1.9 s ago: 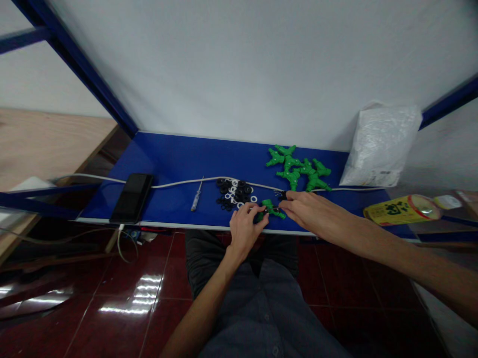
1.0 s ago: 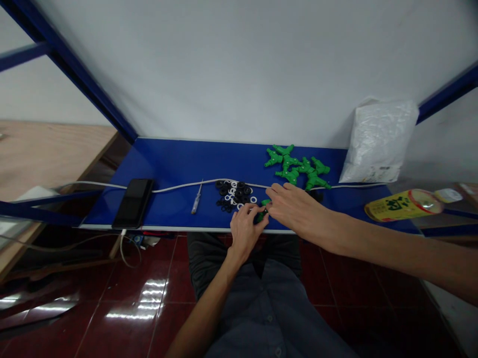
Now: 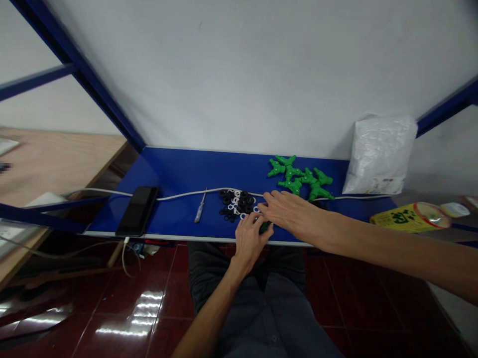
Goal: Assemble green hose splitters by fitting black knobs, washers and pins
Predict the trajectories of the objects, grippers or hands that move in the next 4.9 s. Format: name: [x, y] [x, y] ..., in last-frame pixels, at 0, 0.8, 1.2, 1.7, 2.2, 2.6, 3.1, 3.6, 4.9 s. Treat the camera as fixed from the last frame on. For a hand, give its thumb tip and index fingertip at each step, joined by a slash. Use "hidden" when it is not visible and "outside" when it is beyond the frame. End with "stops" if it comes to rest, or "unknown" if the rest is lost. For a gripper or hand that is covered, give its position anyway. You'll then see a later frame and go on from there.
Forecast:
right hand: [277, 217]/[260, 209] [281, 222]/[259, 209] [280, 217]/[258, 207] [280, 218]/[263, 210] [277, 214]/[272, 213] [278, 217]/[267, 214] stops

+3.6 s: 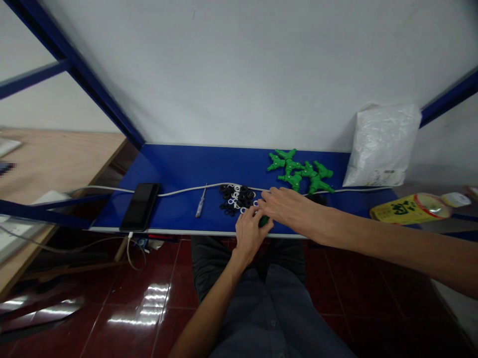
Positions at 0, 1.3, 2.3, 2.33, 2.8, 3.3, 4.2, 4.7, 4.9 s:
green Y-shaped hose splitter: [265, 220] [266, 219] [266, 218] [266, 219] [266, 219] [273, 213] [273, 215] [265, 220] [270, 215]
right hand: [282, 215]/[264, 207] [274, 210]/[266, 210] [278, 213]/[267, 211] [278, 213]/[268, 212] [279, 215]/[262, 209] [278, 206]/[278, 213] [276, 206]/[277, 213] [281, 215]/[273, 220] [278, 210]/[277, 215]

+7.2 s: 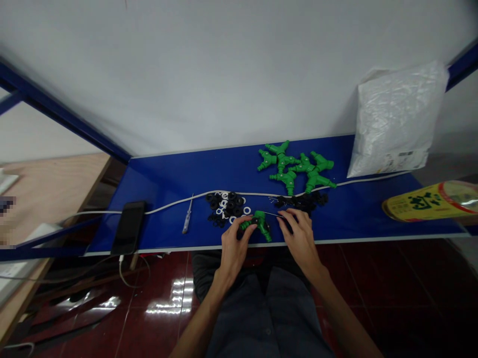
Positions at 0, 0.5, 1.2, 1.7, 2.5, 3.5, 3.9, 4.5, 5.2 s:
green Y-shaped hose splitter: [258, 222] [252, 220] [248, 218] [257, 233] [255, 238] [251, 245] [255, 244] [258, 244] [253, 242]
small black O-ring: hidden hidden hidden hidden [219, 219] [248, 221] hidden hidden hidden
left hand: [253, 225]/[252, 219] [248, 224]/[243, 219] [238, 218]/[239, 217] [257, 237]/[252, 224] [217, 221]/[218, 222] [249, 224]/[249, 230] [256, 222]/[256, 218] [257, 225]/[263, 220] [250, 219]/[254, 217]
right hand: [280, 219]/[277, 213] [282, 220]/[274, 213] [277, 221]/[272, 214] [257, 245]/[259, 220] [258, 225]/[255, 233] [253, 223]/[243, 228] [254, 224]/[245, 228] [258, 225]/[249, 229] [259, 224]/[253, 232]

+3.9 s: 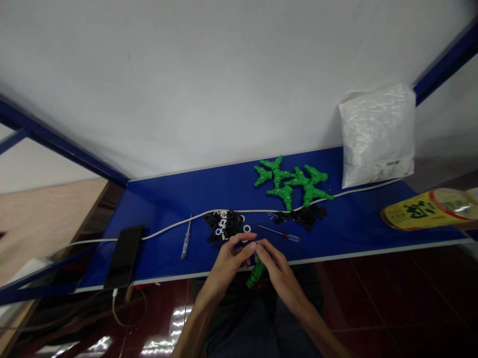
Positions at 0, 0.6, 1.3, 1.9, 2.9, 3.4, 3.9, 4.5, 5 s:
green Y-shaped hose splitter: [258, 268] [261, 268] [256, 265] [255, 278] [246, 277] [252, 270] [255, 275] [260, 275] [263, 280]
small black O-ring: hidden hidden hidden hidden [227, 245] [229, 246] [240, 248] [254, 251] [257, 261]
left hand: [258, 244]/[258, 239] [259, 246]/[265, 240] [251, 241]/[256, 237] [245, 268]/[246, 259] [226, 247]/[228, 244] [228, 247]/[228, 244] [249, 251]/[251, 247] [251, 251]/[257, 255] [255, 257]/[259, 262]
right hand: [256, 246]/[247, 250] [260, 246]/[251, 251] [261, 245]/[255, 255] [261, 254]/[258, 271] [243, 268]/[241, 267] [247, 260]/[244, 263] [248, 257]/[245, 264] [256, 253]/[258, 272] [261, 262]/[260, 280]

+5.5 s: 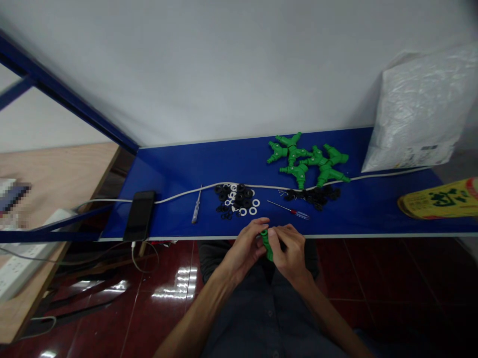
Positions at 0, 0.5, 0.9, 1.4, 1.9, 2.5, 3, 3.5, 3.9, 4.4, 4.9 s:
green Y-shaped hose splitter: [267, 245] [269, 222] [272, 223] [277, 222] [280, 222] [279, 222] [272, 218] [270, 212] [269, 214] [276, 225] [276, 219]
white washer: [253, 211] [253, 211] [253, 211] [253, 211] [255, 210] [275, 217] [269, 219] [266, 217] [264, 220] [276, 223] [271, 218]
left hand: [268, 222]/[268, 222] [264, 232]/[263, 223] [244, 214]/[247, 206] [249, 207]/[248, 196] [255, 212]/[255, 208] [272, 225]/[278, 219] [268, 220]/[270, 210] [262, 217]/[263, 219] [263, 223]/[260, 218] [248, 210]/[248, 202] [262, 217]/[257, 203]

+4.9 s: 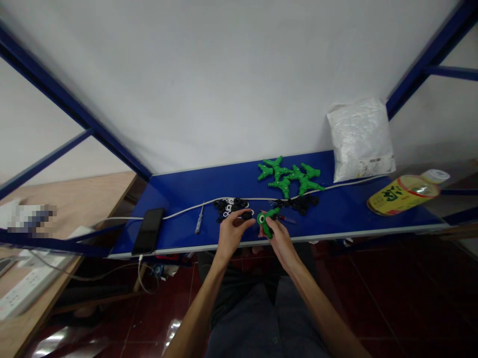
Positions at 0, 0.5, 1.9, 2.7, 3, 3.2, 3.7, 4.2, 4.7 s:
green Y-shaped hose splitter: [265, 220] [265, 221] [259, 230] [261, 221] [257, 216] [253, 219] [238, 231] [235, 230] [219, 232]
left hand: [254, 220]/[250, 209] [251, 221]/[252, 214] [249, 219]/[251, 222] [251, 216]/[254, 209] [254, 225]/[249, 212] [247, 221]/[246, 213] [237, 220]/[241, 217] [236, 229]/[235, 221] [223, 231]/[215, 222]
right hand: [266, 218]/[264, 220] [255, 222]/[259, 218] [258, 233]/[253, 221] [256, 220]/[257, 212] [263, 216]/[255, 207] [261, 218]/[257, 214] [248, 230]/[242, 217] [252, 241]/[234, 231] [235, 222]/[235, 224]

